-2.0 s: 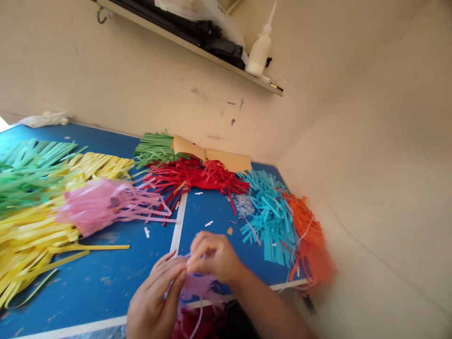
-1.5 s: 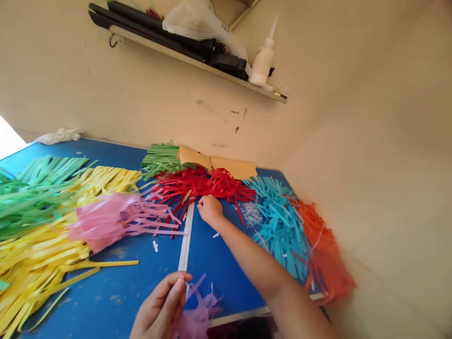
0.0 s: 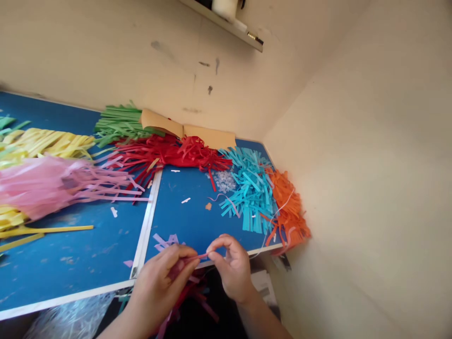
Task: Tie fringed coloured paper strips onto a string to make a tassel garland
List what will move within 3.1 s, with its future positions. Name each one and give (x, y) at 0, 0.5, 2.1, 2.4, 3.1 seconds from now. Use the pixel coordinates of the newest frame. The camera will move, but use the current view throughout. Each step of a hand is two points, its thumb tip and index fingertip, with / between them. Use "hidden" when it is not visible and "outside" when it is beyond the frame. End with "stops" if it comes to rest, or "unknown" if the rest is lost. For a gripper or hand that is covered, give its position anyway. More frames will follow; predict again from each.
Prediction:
pink fringed paper tassel: (180, 268) (183, 269) hidden hidden (193, 290)
thin white string: (283, 207) (283, 207) (281, 207) (260, 210) (223, 214)
right hand: (210, 252)/(209, 252) (206, 255)/(205, 256) (302, 187)/(300, 191) (263, 199)/(259, 203) (225, 223)/(210, 229)

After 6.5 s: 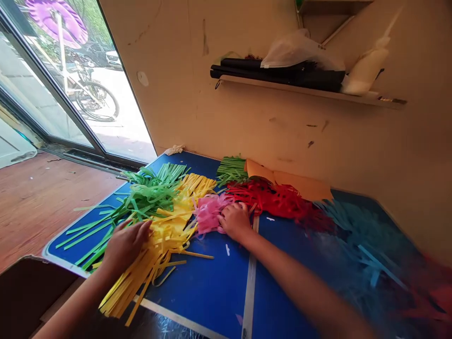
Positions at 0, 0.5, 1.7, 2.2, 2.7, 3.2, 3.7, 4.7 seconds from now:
yellow fringed paper strip: (161, 234) (168, 231) (150, 175) (263, 244) (288, 268) (290, 282) (292, 282) (290, 279)
left hand: (154, 226)/(158, 232) (185, 218)/(182, 224) (131, 148)/(120, 146) (257, 265)/(263, 251) (268, 295)/(294, 285) (285, 306)/(296, 295) (283, 300)/(278, 299) (280, 263)/(268, 265)
right hand: (218, 216)/(222, 215) (202, 236)/(205, 234) (196, 267)/(196, 256) (306, 308)/(260, 292) (331, 265)/(293, 250) (312, 335)/(301, 298) (310, 304)/(306, 304) (305, 281)/(311, 290)

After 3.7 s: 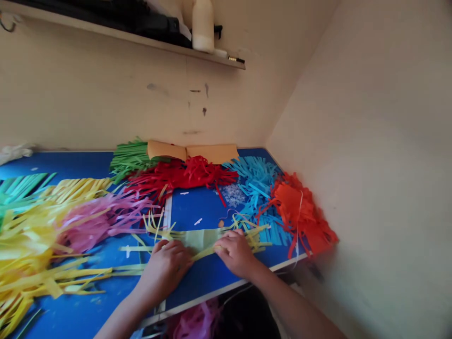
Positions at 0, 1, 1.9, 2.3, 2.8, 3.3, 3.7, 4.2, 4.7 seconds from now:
yellow fringed paper strip: (201, 241) (205, 238) (204, 233) (207, 233) (202, 234) (202, 234) (202, 231) (202, 234) (203, 235)
left hand: (192, 261)/(190, 262) (193, 232)/(186, 238) (188, 240)/(193, 238) (189, 242)/(194, 242) (190, 235)/(187, 240) (191, 233)/(180, 244) (194, 234)/(196, 234) (191, 239)/(194, 239) (189, 237)/(185, 241)
right hand: (216, 248)/(214, 250) (217, 232)/(222, 237) (220, 240)/(212, 225) (245, 217)/(238, 207) (214, 228)/(219, 231) (215, 227)/(219, 230) (210, 235)/(211, 236) (211, 233)/(212, 236) (218, 230)/(222, 231)

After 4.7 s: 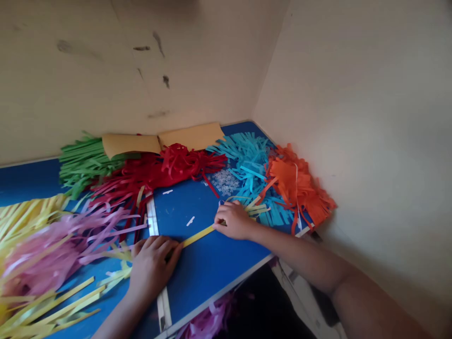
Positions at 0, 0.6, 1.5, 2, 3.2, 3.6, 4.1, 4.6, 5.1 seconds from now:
yellow fringed paper strip: (198, 235) (195, 234) (196, 239) (199, 233) outside (195, 311) (210, 318) (211, 314) (208, 327)
left hand: (182, 244)/(178, 248) (183, 244)/(191, 240) (179, 245)/(176, 248) (190, 240)/(196, 238) (206, 321)/(207, 305) (176, 287)/(178, 277) (206, 286)/(205, 275) (215, 288)/(219, 280) (220, 294)/(217, 284)
right hand: (214, 225)/(218, 226) (205, 230)/(207, 232) (211, 227)/(214, 228) (204, 227)/(208, 229) (205, 301)/(211, 287) (229, 194)/(226, 193) (216, 257)/(213, 255) (221, 276)/(219, 268) (219, 289)/(220, 283)

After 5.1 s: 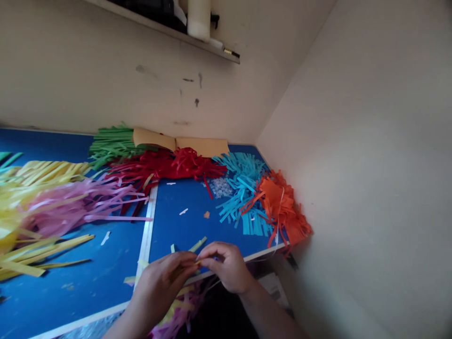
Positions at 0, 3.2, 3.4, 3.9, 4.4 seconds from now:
yellow fringed paper strip: (180, 287) (188, 296) (187, 297) (180, 300) (178, 306)
thin white string: (280, 205) (198, 261) (199, 259) (203, 244) (194, 269)
left hand: (197, 264)/(195, 259) (198, 260)/(193, 258) (192, 262)/(189, 261) (187, 261)/(184, 261) (188, 266)/(185, 264)
right hand: (197, 261)/(198, 259) (203, 262)/(204, 268) (195, 258)/(194, 260) (200, 255)/(196, 264) (200, 275)/(200, 289)

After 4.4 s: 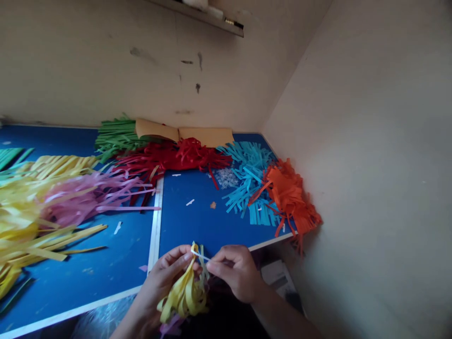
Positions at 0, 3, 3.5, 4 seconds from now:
yellow fringed paper strip: (188, 290) hidden (192, 279) (192, 279)

